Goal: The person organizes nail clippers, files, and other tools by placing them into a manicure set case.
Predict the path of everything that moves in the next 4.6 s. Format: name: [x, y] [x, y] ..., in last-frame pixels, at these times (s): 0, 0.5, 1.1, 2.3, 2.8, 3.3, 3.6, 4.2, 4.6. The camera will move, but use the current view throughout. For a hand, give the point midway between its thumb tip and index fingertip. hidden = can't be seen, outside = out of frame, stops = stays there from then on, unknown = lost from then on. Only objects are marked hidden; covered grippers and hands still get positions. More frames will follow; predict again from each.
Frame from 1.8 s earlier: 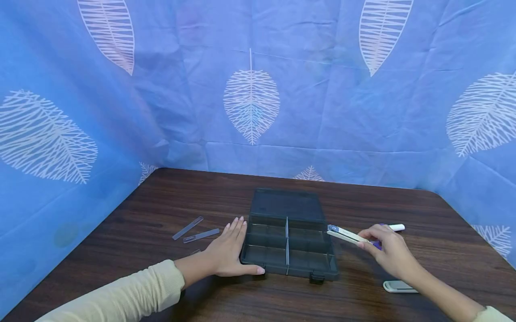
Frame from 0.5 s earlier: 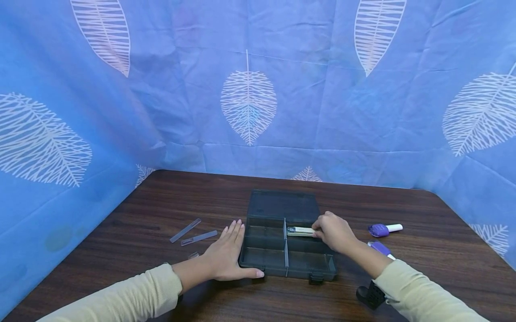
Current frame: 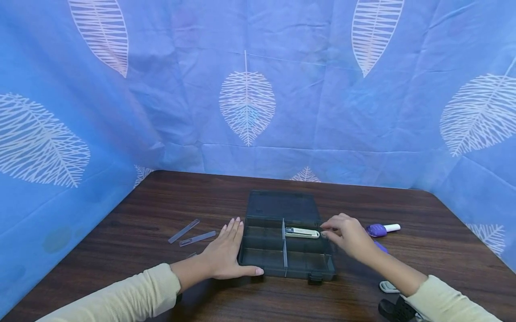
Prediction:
cream nail clipper: [395, 287] [395, 287] [400, 286] [380, 266] [352, 247] [331, 236] [319, 232] [303, 236] [302, 238]
right hand: [327, 231] [370, 251] [417, 280] [400, 272] [372, 251] [350, 240] [338, 235] [318, 235] [317, 239]

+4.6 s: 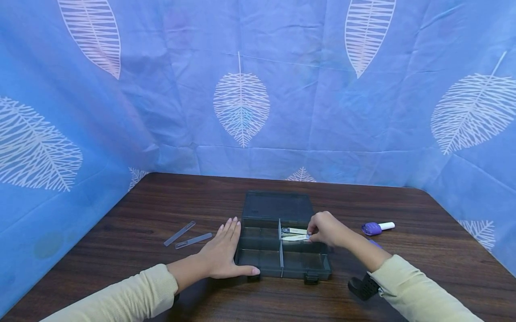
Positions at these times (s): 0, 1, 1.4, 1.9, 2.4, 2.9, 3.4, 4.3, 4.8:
purple nail polish bottle with white cap: [378, 247] [378, 247] [378, 247] [378, 247] [381, 255] [379, 253] [372, 249] [365, 236] [352, 236]
right hand: [313, 239] [337, 225] [362, 233] [390, 253] [396, 263] [393, 261] [388, 254] [381, 239] [368, 237]

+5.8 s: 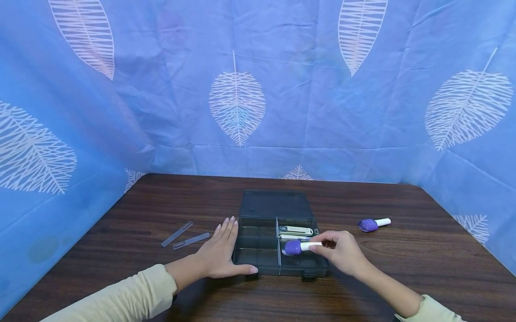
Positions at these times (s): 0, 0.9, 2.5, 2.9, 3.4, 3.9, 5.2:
purple nail polish bottle with white cap: [375, 224] [375, 224] [375, 224] [376, 224] [375, 225] [375, 225] [357, 225]
right hand: [315, 245] [311, 252] [381, 214] [387, 222] [389, 228] [391, 234] [373, 228]

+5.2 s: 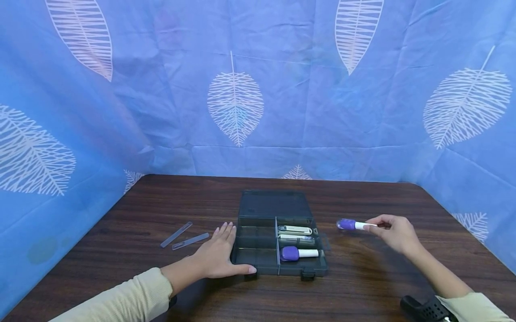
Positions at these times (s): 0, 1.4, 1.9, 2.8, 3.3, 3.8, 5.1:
purple nail polish bottle with white cap: [356, 224] [302, 255] [299, 260] [300, 264] stops
right hand: [371, 227] [317, 252] [311, 258] [316, 247] [319, 250] stops

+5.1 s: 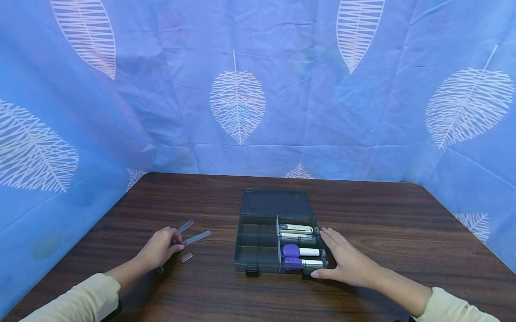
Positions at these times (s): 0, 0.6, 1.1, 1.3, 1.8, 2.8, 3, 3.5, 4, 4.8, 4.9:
clear glass nail file: [193, 239] [194, 239] [197, 234] [201, 231] [210, 226] [245, 237] [254, 240] [260, 245] [259, 249] stops
left hand: [188, 246] [187, 244] [191, 239] [194, 236] [202, 231] [236, 242] [244, 243] [253, 245] [252, 251] [240, 233] [235, 233]

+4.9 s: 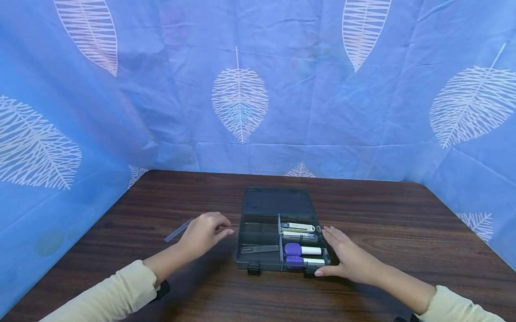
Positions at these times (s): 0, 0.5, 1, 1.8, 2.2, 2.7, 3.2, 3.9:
clear glass nail file: [179, 230] [179, 230] [180, 230] [181, 230] [184, 231] [185, 231] [189, 225] [210, 227]
left hand: [237, 232] [198, 230] [174, 239] [175, 240] [177, 238] [177, 236] [182, 231] [201, 234]

